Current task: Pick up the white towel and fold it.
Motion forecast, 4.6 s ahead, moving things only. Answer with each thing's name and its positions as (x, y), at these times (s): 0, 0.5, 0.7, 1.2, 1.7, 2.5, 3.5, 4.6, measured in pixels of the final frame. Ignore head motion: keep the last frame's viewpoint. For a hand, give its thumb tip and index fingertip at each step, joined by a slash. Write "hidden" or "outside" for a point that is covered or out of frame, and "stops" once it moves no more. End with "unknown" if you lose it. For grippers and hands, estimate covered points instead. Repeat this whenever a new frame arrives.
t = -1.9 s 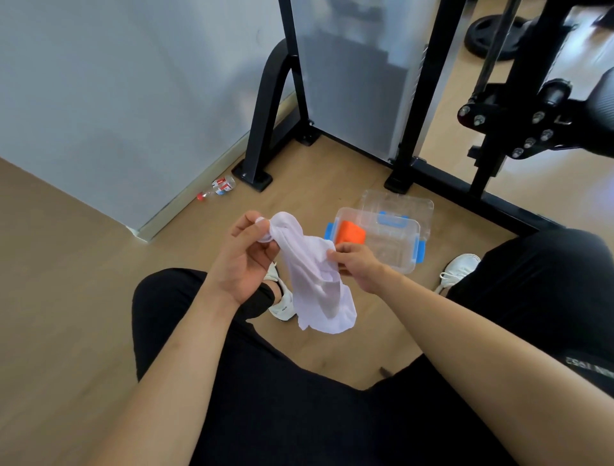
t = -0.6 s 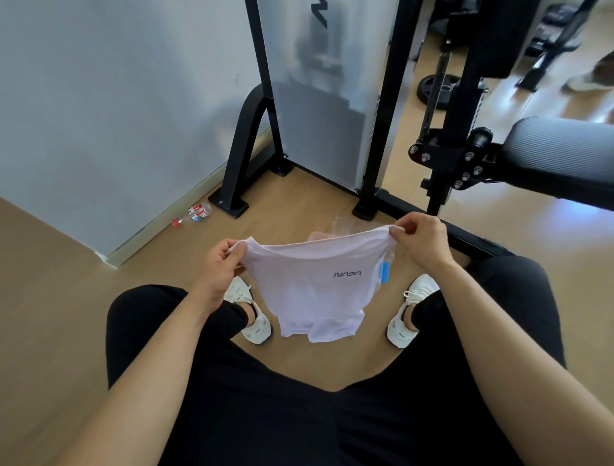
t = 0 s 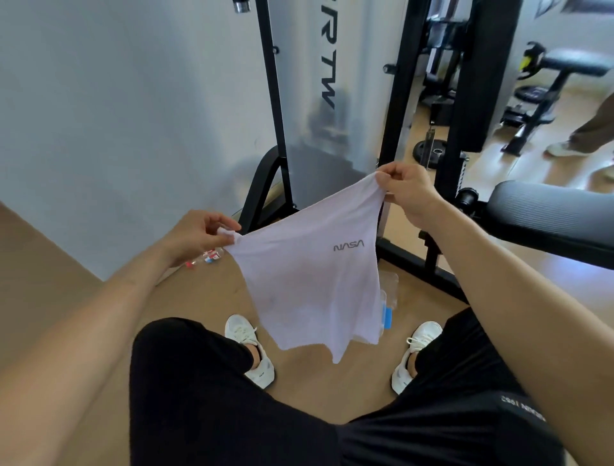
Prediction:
white towel: (313, 271) (308, 259) (307, 254) (301, 256) (305, 271) (321, 292) (320, 283) (322, 271)
left hand: (234, 241)/(238, 232) (227, 223)/(228, 224) (228, 211)/(226, 207) (222, 179)/(222, 183) (279, 186)/(274, 195) (278, 216)/(279, 203) (290, 191)/(294, 201) (325, 211)/(337, 190)
right hand: (378, 176)/(374, 177) (369, 161)/(366, 160) (377, 152)/(376, 149) (371, 162)/(373, 163) (310, 176)/(313, 181) (330, 209)/(325, 207) (339, 227)/(326, 237) (320, 190)/(316, 177)

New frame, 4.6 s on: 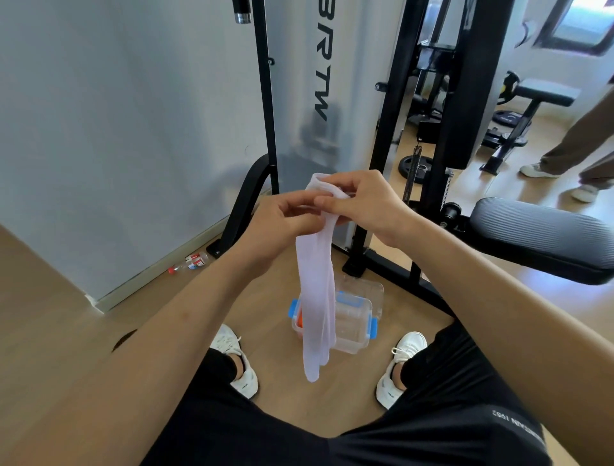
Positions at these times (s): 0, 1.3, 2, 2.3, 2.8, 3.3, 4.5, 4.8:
white towel: (317, 279) (328, 281) (314, 312) (325, 316) (330, 345) (327, 337) (350, 316) (335, 321)
left hand: (321, 219)/(333, 199) (309, 295)/(312, 287) (300, 267)/(307, 268) (311, 288)/(313, 276) (317, 321)/(318, 297) (341, 306)/(333, 304) (310, 318)/(299, 321) (292, 307)/(288, 308)
right hand: (317, 199)/(313, 186) (396, 202)/(396, 190) (345, 286)/(335, 275) (340, 297)/(340, 276) (340, 314)/(338, 287) (337, 317)/(336, 300) (412, 276)/(412, 274) (404, 290)/(401, 275)

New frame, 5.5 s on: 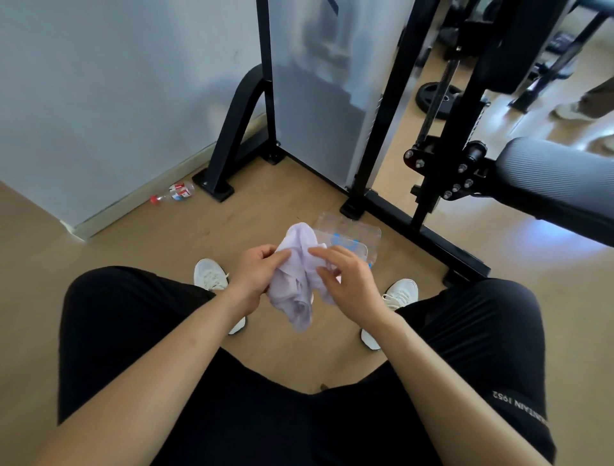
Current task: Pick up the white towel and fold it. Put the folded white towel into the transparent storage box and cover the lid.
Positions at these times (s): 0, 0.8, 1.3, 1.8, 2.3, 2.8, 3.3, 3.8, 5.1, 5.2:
white towel: (296, 275) (313, 264) (327, 278) (335, 279) (316, 273) (313, 276) (317, 285) (324, 221) (326, 249) (325, 251)
transparent storage box with blue latches: (347, 252) (347, 252) (347, 252) (347, 252) (347, 252) (347, 252) (347, 252) (347, 252) (328, 227) (327, 229)
left hand: (289, 252)/(290, 261) (297, 257)/(302, 256) (303, 261)/(303, 254) (320, 274)/(316, 260) (318, 280)/(314, 259) (308, 274)/(304, 246) (313, 304)/(317, 253) (318, 244)/(306, 235) (298, 261)/(296, 251) (297, 264)/(291, 250)
right hand: (322, 270)/(311, 252) (333, 256)/(343, 229) (333, 254)/(342, 257) (340, 242)/(342, 258) (330, 255)/(337, 232) (306, 292)/(312, 254) (310, 303)/(320, 258) (325, 242)/(333, 219) (329, 268)/(333, 252) (320, 273)/(328, 256)

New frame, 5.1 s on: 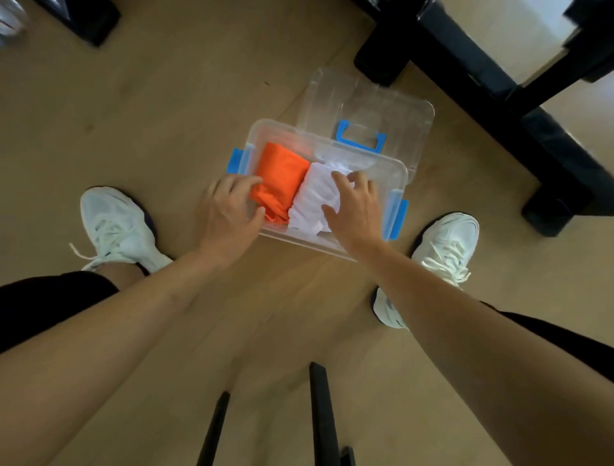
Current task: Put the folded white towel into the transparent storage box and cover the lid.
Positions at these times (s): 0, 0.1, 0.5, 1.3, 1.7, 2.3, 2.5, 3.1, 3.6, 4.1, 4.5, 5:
white towel: (318, 198) (317, 198) (310, 200) (309, 229) stops
transparent storage box with blue latches: (318, 192) (317, 192) (317, 191) (287, 206) (284, 212) (296, 226) (306, 230) (313, 235) (313, 234) (302, 207) (303, 207) (299, 178)
transparent lid with blue handle: (366, 122) (366, 122) (366, 122) (363, 124) (364, 124) (374, 115) (351, 151) (315, 229) (314, 229) (303, 202) (303, 204) (299, 175)
left hand: (260, 211)/(257, 184) (259, 217)/(247, 183) (265, 225)/(252, 187) (223, 223)/(213, 175) (218, 220)/(217, 168) (241, 235)/(232, 181) (236, 244)/(230, 208) (242, 242)/(232, 216) (234, 235)/(233, 226) (234, 227)/(204, 195) (233, 227)/(222, 200) (249, 216)/(228, 180)
right hand: (327, 208)/(336, 175) (310, 217)/(326, 179) (324, 203)/(323, 177) (361, 184)/(364, 147) (365, 179)/(366, 146) (351, 173)/(377, 141) (340, 220)/(360, 185) (332, 268)/(340, 235) (379, 251)/(400, 244) (373, 228)/(396, 206) (374, 230)/(388, 210) (351, 223)/(384, 180)

